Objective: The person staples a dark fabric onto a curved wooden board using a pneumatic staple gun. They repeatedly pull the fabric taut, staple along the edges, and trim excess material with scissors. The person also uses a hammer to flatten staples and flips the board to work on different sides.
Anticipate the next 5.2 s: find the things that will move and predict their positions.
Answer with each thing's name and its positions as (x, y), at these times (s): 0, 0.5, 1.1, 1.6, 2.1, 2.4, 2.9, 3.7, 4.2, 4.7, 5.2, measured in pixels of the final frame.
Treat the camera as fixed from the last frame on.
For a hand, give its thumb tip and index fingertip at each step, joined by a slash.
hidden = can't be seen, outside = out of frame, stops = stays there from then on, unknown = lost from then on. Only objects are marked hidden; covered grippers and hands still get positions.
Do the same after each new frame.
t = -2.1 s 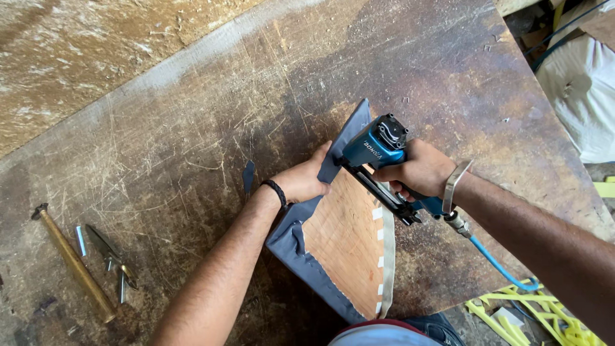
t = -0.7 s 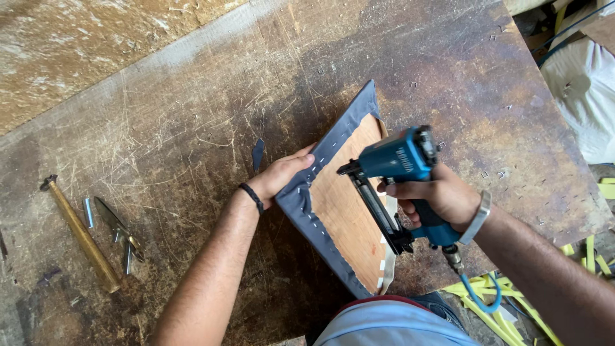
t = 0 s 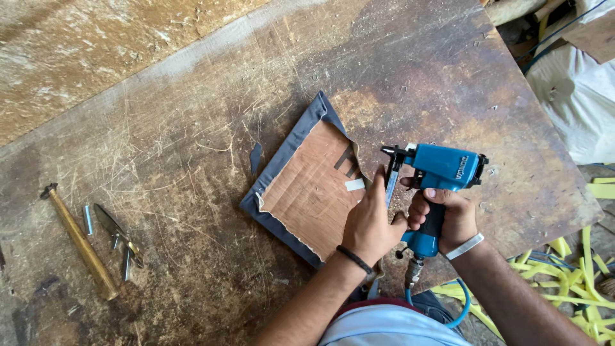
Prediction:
blue pneumatic staple gun: (432, 187) (489, 224) (438, 217) (419, 199) (439, 201) (436, 200) (438, 212) stops
curved wooden board with dark fabric: (309, 187) (309, 187) (309, 187) (329, 211) (335, 202) (335, 202) (335, 202) (341, 200) (341, 195) (337, 194) (342, 188)
wooden-handled hammer: (81, 240) (81, 240) (81, 240) (81, 240) (81, 240) (81, 240) (93, 243) (331, 229) (321, 221) (323, 220) (227, 190)
left hand: (403, 217)/(380, 172) (441, 299)/(439, 251) (381, 222)/(409, 226) (265, 214)/(263, 206) (139, 239)/(129, 235) (136, 243)/(108, 247) (119, 275)/(115, 282) (314, 275)/(307, 235) (303, 260)/(309, 231) (306, 266)/(307, 232) (309, 275)/(312, 254)
right hand: (429, 192)/(405, 184) (514, 228)/(497, 239) (446, 221)/(412, 209) (411, 210)/(417, 206) (426, 222)/(450, 192) (422, 221)/(445, 189) (398, 220)/(400, 211) (325, 246)/(328, 237) (321, 236)/(339, 239) (326, 239)/(344, 240) (205, 225)/(206, 193)

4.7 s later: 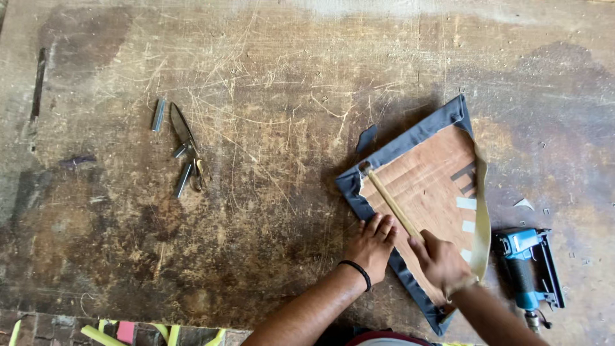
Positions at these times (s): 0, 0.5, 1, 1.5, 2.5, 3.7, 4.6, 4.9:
blue pneumatic staple gun: (528, 264) (528, 264) (528, 264) (528, 264) (528, 264) (528, 264) (521, 251) (507, 228)
curved wooden board with dark fabric: (421, 200) (422, 197) (413, 201) (362, 206) (362, 263) (374, 245) (365, 245) (362, 245)
wooden-handled hammer: (402, 217) (325, 146) (268, 113) stops
left hand: (380, 252)/(394, 221) (372, 263)/(376, 244) (369, 179)/(362, 149) (295, 212)/(320, 215) (389, 239)/(381, 198) (417, 164)/(432, 179) (425, 197)/(434, 174) (421, 195)/(423, 181)
right hand: (411, 236)/(418, 245) (319, 169)/(327, 139) (456, 215)/(477, 208) (427, 189)/(429, 171) (431, 194)/(414, 205) (439, 187)/(435, 199) (486, 265)/(527, 250) (485, 233)/(489, 247)

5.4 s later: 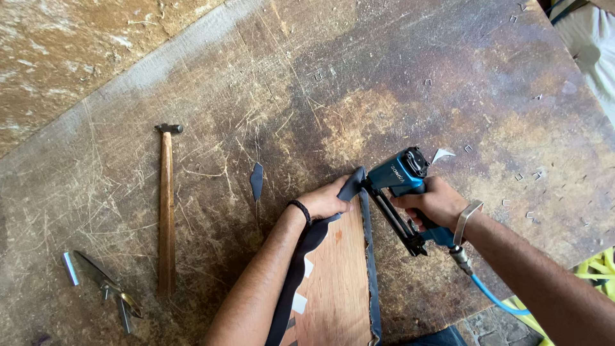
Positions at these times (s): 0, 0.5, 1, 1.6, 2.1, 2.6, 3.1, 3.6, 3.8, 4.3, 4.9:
blue pneumatic staple gun: (408, 197) (403, 202) (438, 209) (438, 209) (430, 203) (379, 212) (367, 220) (406, 208) (416, 218) (421, 224) (421, 224)
curved wooden board with dark fabric: (330, 272) (328, 275) (326, 280) (316, 285) (320, 282) (318, 288) (320, 289) (323, 294) (319, 294) (314, 305) (317, 297)
left hand: (353, 207)/(352, 176) (351, 213)/(351, 175) (345, 201)/(341, 178) (307, 213)/(322, 196) (326, 230)/(322, 189) (324, 229)/(323, 188) (329, 234)/(321, 188) (332, 229)/(321, 193) (325, 218)/(323, 195) (290, 221)/(317, 209) (316, 254)/(307, 212)
right hand: (394, 202)/(406, 209) (391, 209)/(401, 215) (371, 222)/(365, 222) (324, 231)/(329, 250) (408, 227)/(426, 196) (379, 222)/(380, 216) (368, 228)/(376, 231) (399, 221)/(413, 207) (394, 235)/(407, 204) (306, 251)/(316, 273) (353, 248)/(353, 242)

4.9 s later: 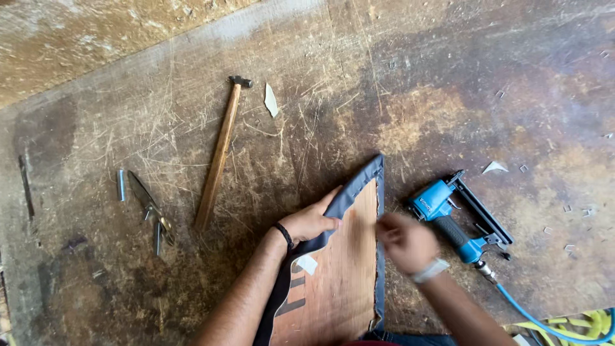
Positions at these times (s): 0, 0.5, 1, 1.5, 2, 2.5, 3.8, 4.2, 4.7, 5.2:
blue pneumatic staple gun: (456, 216) (429, 217) (387, 231) (436, 214) (463, 251) (463, 251) (359, 281) (432, 240) (466, 259) (466, 259)
curved wooden board with dark fabric: (332, 264) (329, 270) (326, 279) (329, 274) (334, 270) (332, 284) (327, 296) (334, 299) stops
left hand: (341, 225)/(341, 187) (347, 224)/(351, 183) (346, 236)/(350, 185) (349, 227)/(344, 187) (309, 214)/(337, 216) (338, 242)/(340, 206) (337, 266)/(336, 199) (328, 255)/(331, 212) (300, 236)/(337, 233) (332, 261)/(339, 231)
right hand: (378, 229)/(378, 224) (421, 230)/(429, 225) (389, 248)/(390, 243) (431, 231)/(455, 203) (328, 229)/(327, 257) (331, 251)/(329, 266) (370, 284)/(367, 271) (431, 256)/(446, 232) (330, 252)/(327, 283) (332, 278)/(335, 298)

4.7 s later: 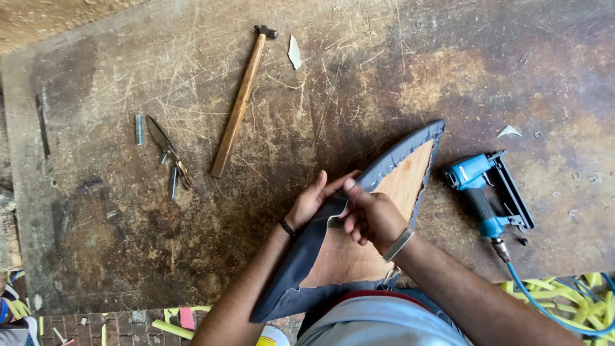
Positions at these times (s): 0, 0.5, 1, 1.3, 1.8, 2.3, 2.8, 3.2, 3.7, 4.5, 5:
blue pneumatic staple gun: (485, 192) (485, 192) (474, 192) (489, 201) (407, 223) (389, 232) (439, 243) (485, 239) (499, 232) (422, 312) (414, 318)
curved wooden board with dark fabric: (351, 231) (351, 231) (351, 238) (358, 236) (354, 238) (349, 235) (355, 225) (359, 228) (367, 218) (352, 218) (354, 218)
left hand: (321, 173)/(356, 176) (350, 198)/(357, 175) (356, 215)/(366, 171) (356, 212)/(366, 170) (356, 214)/(365, 169) (351, 227)/(361, 163) (325, 222)/(328, 190) (320, 219)/(321, 198) (336, 216)/(328, 194) (383, 282)/(377, 278) (382, 275)/(380, 273)
right hand: (350, 187)/(345, 215) (348, 214)/(349, 234) (456, 226)/(500, 189) (474, 212)/(501, 198) (412, 229)/(417, 229) (395, 240)/(406, 246) (434, 245)/(439, 246) (471, 239)/(482, 233) (470, 243)/(489, 208) (422, 322)/(438, 320) (420, 330)/(438, 326)

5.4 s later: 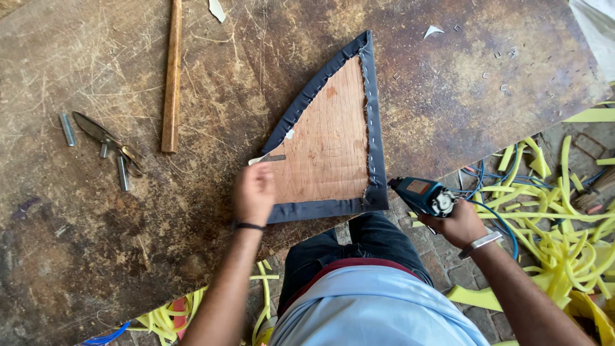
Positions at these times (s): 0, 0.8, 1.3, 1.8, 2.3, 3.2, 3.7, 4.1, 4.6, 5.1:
blue pneumatic staple gun: (426, 199) (413, 201) (439, 141) (362, 101) (303, 122) (244, 157) (281, 169) (312, 167) (290, 166) (302, 151)
curved wooden board with dark fabric: (325, 144) (323, 145) (328, 136) (313, 127) stops
strip of metal staples: (123, 173) (123, 173) (123, 173) (123, 173) (123, 173) (174, 159) (212, 158) hidden hidden hidden
left hand: (273, 175)/(267, 167) (267, 198)/(258, 187) (257, 171)/(240, 149) (329, 135)/(310, 92) (141, 166)/(147, 157) (173, 163)/(174, 146) (186, 168)/(195, 161) (200, 209)/(217, 183) (226, 167)/(256, 181) (243, 144)/(273, 160)
right hand: (422, 223)/(432, 219) (408, 222)/(412, 214) (426, 142)/(418, 134) (367, 109)/(339, 95) (320, 124)/(301, 115) (261, 167)/(240, 147) (300, 180)/(276, 160) (336, 170)/(319, 160) (306, 170)/(282, 148) (301, 161)/(280, 136)

